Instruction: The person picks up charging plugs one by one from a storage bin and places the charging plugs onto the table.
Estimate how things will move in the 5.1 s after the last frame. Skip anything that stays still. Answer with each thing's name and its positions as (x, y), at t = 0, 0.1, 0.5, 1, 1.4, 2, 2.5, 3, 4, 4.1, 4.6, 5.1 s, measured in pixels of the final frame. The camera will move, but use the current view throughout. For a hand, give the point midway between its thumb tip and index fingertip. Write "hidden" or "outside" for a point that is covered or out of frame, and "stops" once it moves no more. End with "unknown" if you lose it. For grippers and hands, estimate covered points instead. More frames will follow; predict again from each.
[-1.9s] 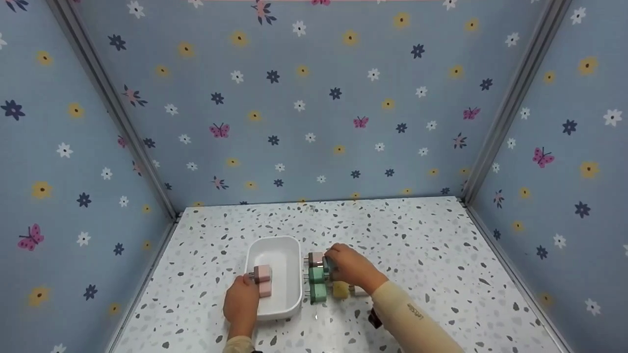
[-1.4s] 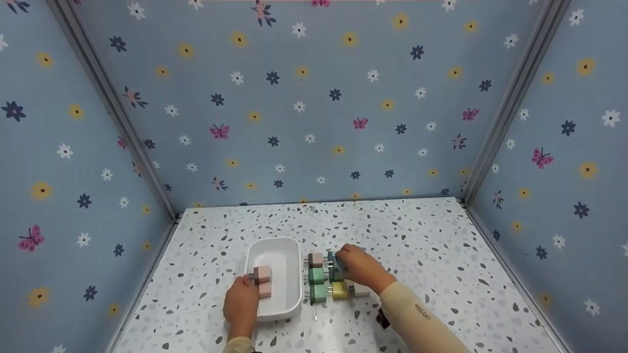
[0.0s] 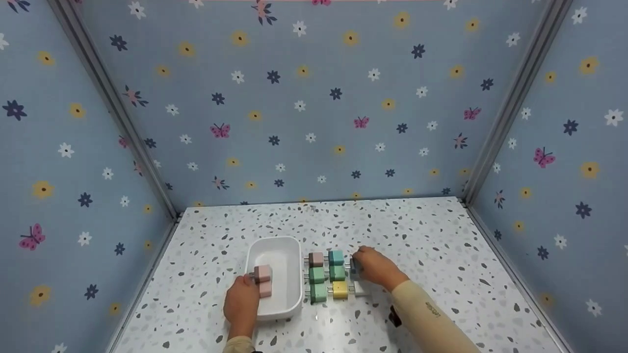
right hand: (349, 264) (350, 264) (348, 269) (349, 268) (349, 268) (348, 267) (336, 260) (319, 257) (267, 267) (263, 267) (256, 267) (257, 270)

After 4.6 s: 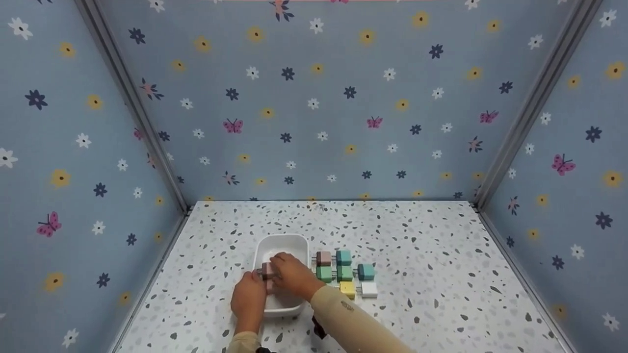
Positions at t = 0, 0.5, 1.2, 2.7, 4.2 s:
pink charging plug: (268, 271) (268, 271) (269, 270) (292, 261) (341, 253)
right hand: (264, 264) (265, 266) (263, 265) (289, 254) (336, 247)

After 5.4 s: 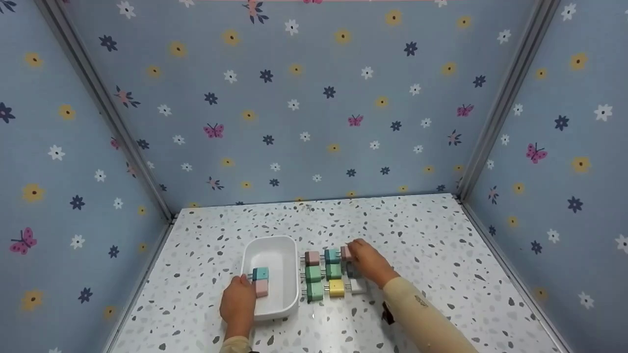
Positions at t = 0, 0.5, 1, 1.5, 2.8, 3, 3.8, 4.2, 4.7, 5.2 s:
right hand: (340, 247) (341, 245) (342, 247) (344, 246) (345, 251) (345, 245) (338, 244) (323, 248) (303, 253) (286, 264)

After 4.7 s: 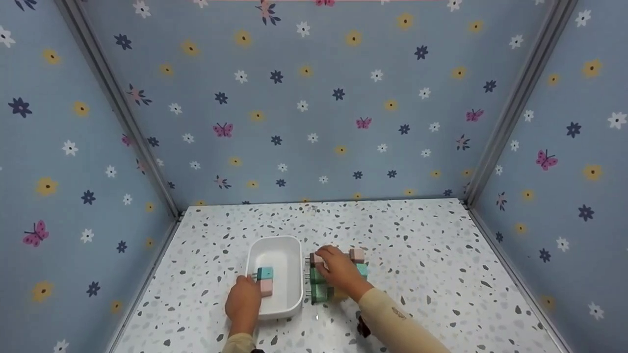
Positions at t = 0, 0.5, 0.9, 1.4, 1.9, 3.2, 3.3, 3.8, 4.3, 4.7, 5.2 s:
right hand: (309, 254) (291, 265) (278, 274) (266, 280) (257, 281) (258, 287) (259, 285) (259, 285) (259, 282) (263, 277) (264, 275)

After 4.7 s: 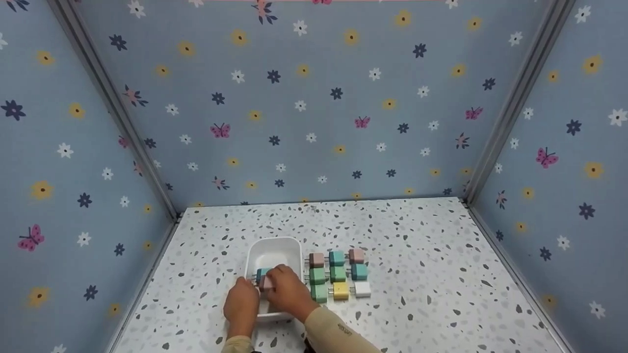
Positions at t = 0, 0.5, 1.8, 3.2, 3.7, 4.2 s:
pink charging plug: (267, 282) (267, 281) (289, 283) (338, 275) (355, 275) (370, 277)
right hand: (262, 279) (263, 277) (285, 278) (330, 270) (348, 270) (363, 269)

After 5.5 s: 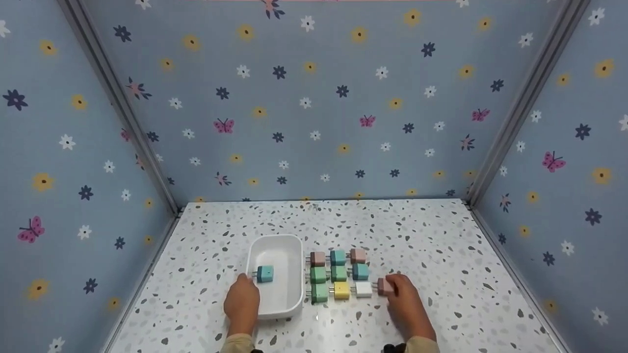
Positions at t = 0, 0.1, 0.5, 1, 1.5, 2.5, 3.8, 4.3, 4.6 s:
right hand: (378, 277) (378, 278) (381, 276) (375, 268) (357, 266) (308, 259) (278, 266) (267, 265) (262, 265)

